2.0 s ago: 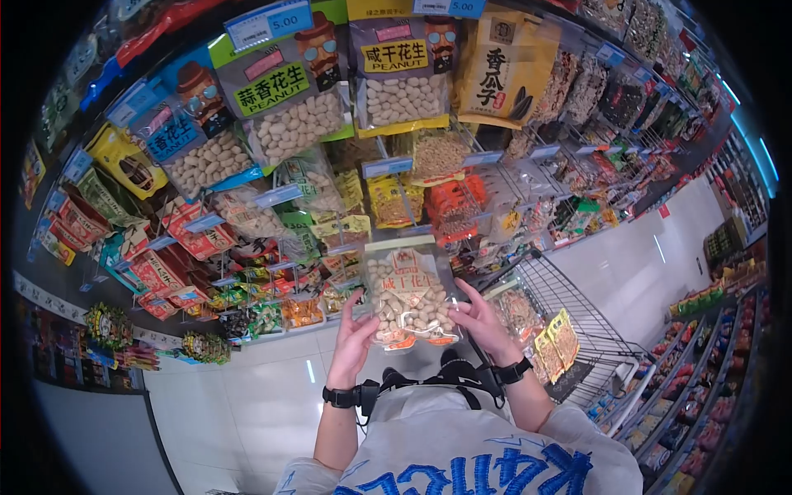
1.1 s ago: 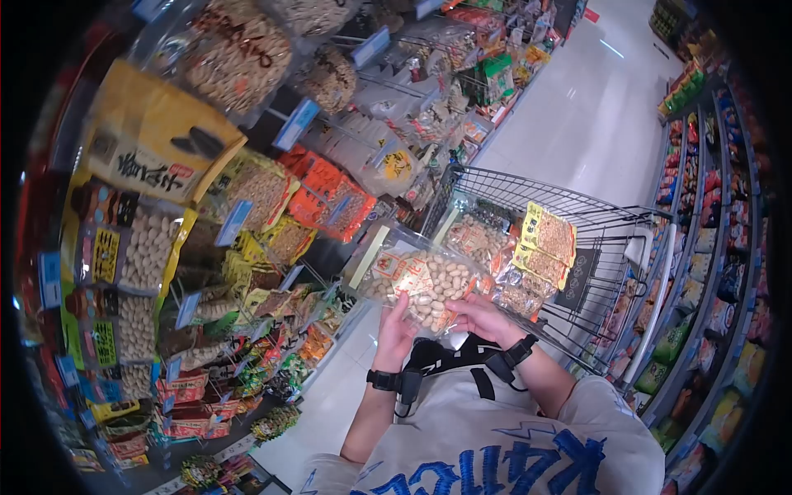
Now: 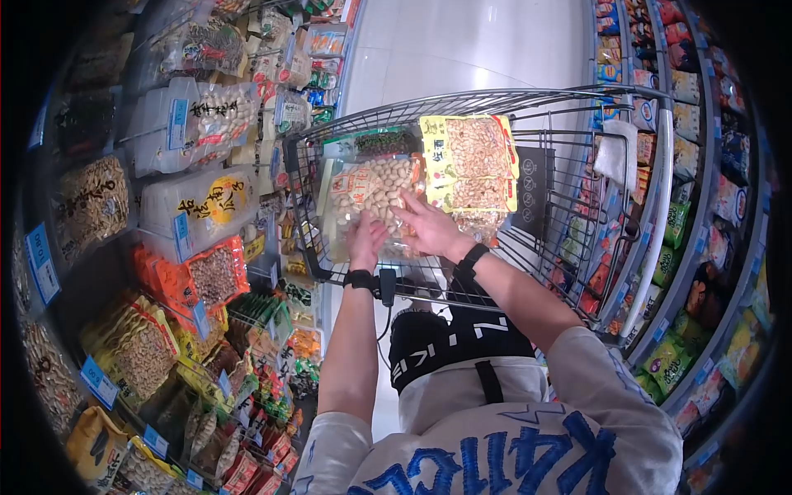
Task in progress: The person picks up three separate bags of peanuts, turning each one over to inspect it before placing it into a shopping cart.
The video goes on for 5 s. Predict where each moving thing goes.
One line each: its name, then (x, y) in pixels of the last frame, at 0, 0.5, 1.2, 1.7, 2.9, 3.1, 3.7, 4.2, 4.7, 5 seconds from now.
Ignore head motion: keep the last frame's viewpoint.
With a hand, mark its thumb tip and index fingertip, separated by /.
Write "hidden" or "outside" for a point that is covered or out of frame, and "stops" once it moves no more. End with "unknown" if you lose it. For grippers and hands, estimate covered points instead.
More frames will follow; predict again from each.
left hand: (365, 210)/(370, 216) (379, 267)/(379, 265) (340, 393)/(340, 386) (331, 430)/(330, 421) (251, 442)/(249, 436) (253, 438)/(251, 433) (247, 446)/(243, 439) (273, 445)/(269, 437) (295, 440)/(292, 430) (321, 431)/(319, 419)
right hand: (406, 239)/(397, 208) (404, 238)/(396, 199) (390, 344)/(386, 313) (345, 403)/(338, 384) (236, 432)/(234, 428) (237, 433)/(236, 429) (238, 437)/(235, 433) (270, 442)/(268, 436) outside outside

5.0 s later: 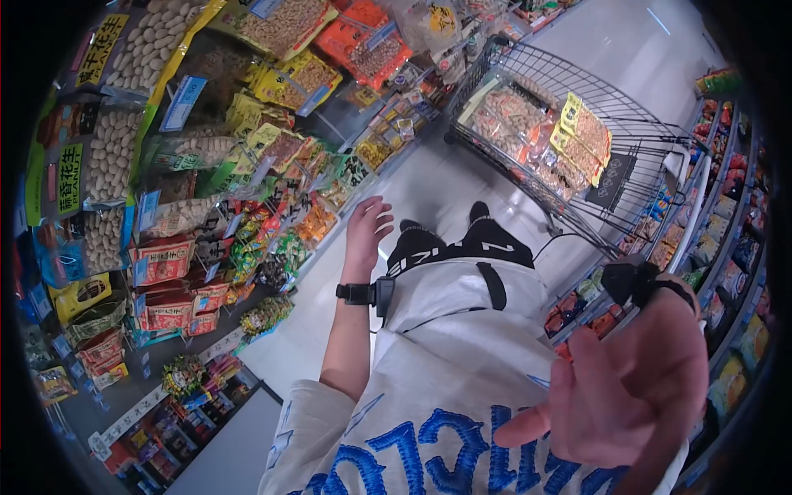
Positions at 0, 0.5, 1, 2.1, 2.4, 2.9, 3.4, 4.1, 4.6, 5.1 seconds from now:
wire shopping cart: (575, 146) (575, 146) (575, 146) (575, 146) (575, 146) (575, 146) (575, 146) (586, 152) (584, 152) (565, 166)
left hand: (378, 204)/(381, 198) (413, 197)/(414, 193) (377, 195)/(380, 189) (313, 197)/(320, 192) (327, 189)/(334, 183) (381, 146)/(386, 144) (416, 139)/(416, 137) (440, 150)/(439, 149) (378, 164)/(382, 160) (340, 197)/(347, 193)
right hand: (507, 442)/(579, 369) (612, 412)/(646, 348) (522, 429)/(546, 391) (334, 355)/(319, 316) (398, 216)/(408, 191) (554, 226)/(573, 194) (558, 206)/(566, 201) (560, 203)/(565, 204) (553, 211)/(559, 208) (529, 233)/(537, 230)

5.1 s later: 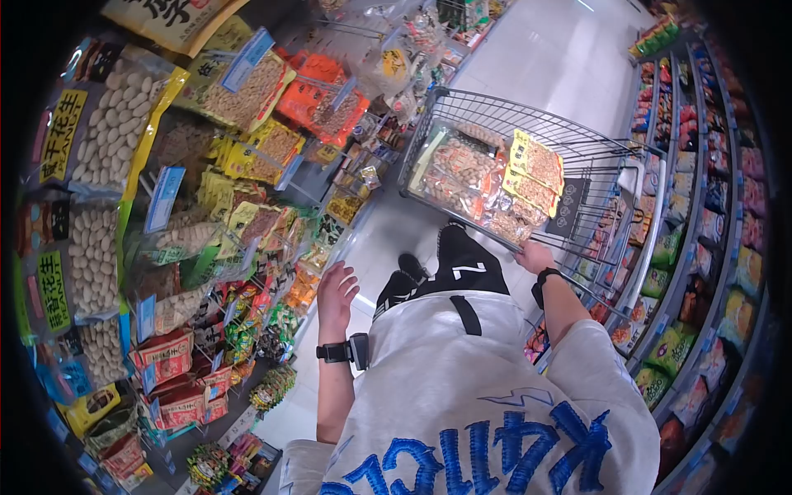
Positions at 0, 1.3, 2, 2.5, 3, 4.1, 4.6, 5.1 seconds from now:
clear peanut bag with orange label: (465, 161) (471, 152) (402, 223) (305, 239) (256, 227) (209, 205) (211, 181) (187, 181)
wire shopping cart: (535, 186) (508, 166) stops
left hand: (338, 270)/(342, 263) (480, 143)/(474, 150) (385, 239)/(399, 226) (294, 294)/(279, 274) (248, 260)/(232, 252) (201, 227)/(192, 218) (202, 200)/(198, 202) (198, 233)/(192, 233)
right hand: (516, 257)/(522, 252) (505, 148)/(499, 152) (431, 299)/(424, 284) (384, 221)/(377, 200) (179, 159)/(166, 184) (201, 190)/(190, 173) (228, 177)/(218, 138) (230, 211)/(226, 194)

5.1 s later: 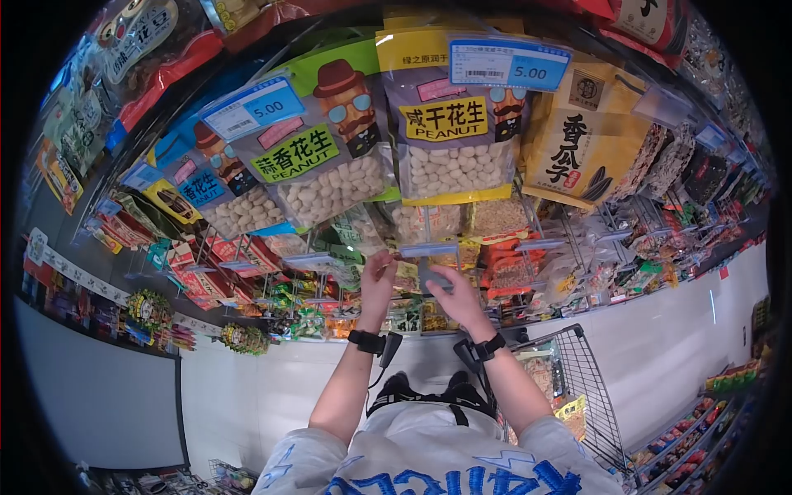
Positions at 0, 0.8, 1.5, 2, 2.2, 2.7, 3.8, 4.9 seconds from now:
clear peanut bag with green label: (356, 231) (362, 247) (348, 275) (344, 293) (349, 306) (364, 353) (318, 340) (332, 341)
left hand: (394, 262)/(386, 251) (347, 277)/(343, 256) (326, 295)/(326, 277) (328, 340)/(322, 313) (336, 357)/(335, 327) (349, 393)/(349, 368) (308, 385)/(315, 351) (317, 413)/(313, 373)
right hand: (429, 283)/(434, 267) (379, 251)/(382, 247) (372, 267)/(370, 268) (367, 329)/(364, 313) (383, 345)/(378, 329) (391, 384)/(377, 372) (327, 405)/(332, 374) (334, 404)/(346, 378)

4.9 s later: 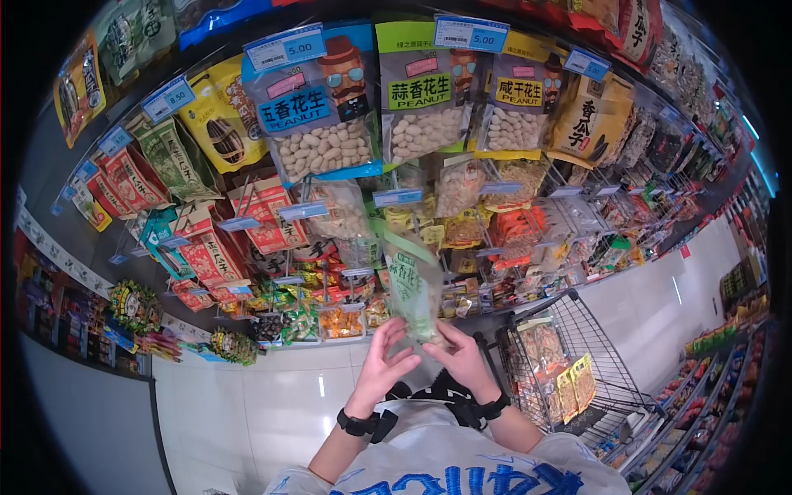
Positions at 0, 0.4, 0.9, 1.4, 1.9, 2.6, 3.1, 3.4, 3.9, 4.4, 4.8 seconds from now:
clear peanut bag with green label: (412, 285) (392, 301) (401, 297) (399, 299) (407, 330) (398, 306) (407, 312) (413, 307) (415, 322) (476, 307) (529, 319)
left hand: (418, 358)/(399, 319) (379, 337)/(381, 320) (379, 332)/(370, 315) (383, 334)/(368, 314) (371, 317)/(364, 314) (364, 327)/(343, 300) (341, 311)/(362, 310) (348, 314)/(368, 317) (378, 329)/(385, 324) (477, 329)/(475, 315) (560, 331)/(555, 321)
right hand: (426, 349)/(430, 321) (415, 378)/(413, 346) (439, 333)/(437, 310) (441, 328)/(437, 308) (442, 312)/(439, 296) (432, 326)/(445, 285) (459, 297)/(438, 301) (463, 296)/(442, 313) (464, 338)/(455, 307) (566, 317)/(534, 301) (582, 328)/(573, 323)

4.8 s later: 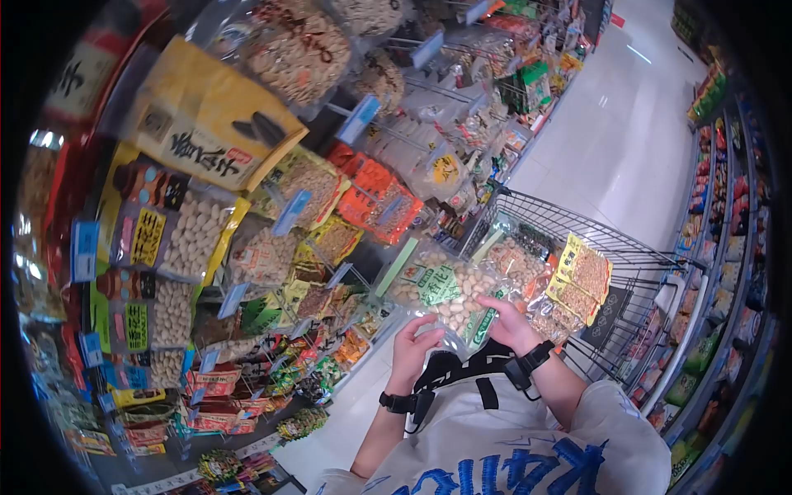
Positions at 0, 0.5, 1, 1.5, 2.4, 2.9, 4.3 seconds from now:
clear peanut bag with green label: (442, 288) (511, 265) (507, 267) (512, 257) stops
clear peanut bag with green label: hidden hidden hidden hidden (209, 335) (209, 335) (223, 361)
left hand: (440, 332)/(434, 316) (515, 285)/(512, 278) (520, 273)/(511, 271) (483, 299)/(480, 296) (311, 390)/(316, 380) (254, 361)/(251, 348) (255, 366)/(246, 348)
right hand: (480, 299)/(469, 292) (552, 270)/(543, 267) (543, 277)/(541, 275) (539, 281)/(536, 283) (347, 368)/(346, 367) (253, 321)/(256, 293) (249, 343)/(247, 327)

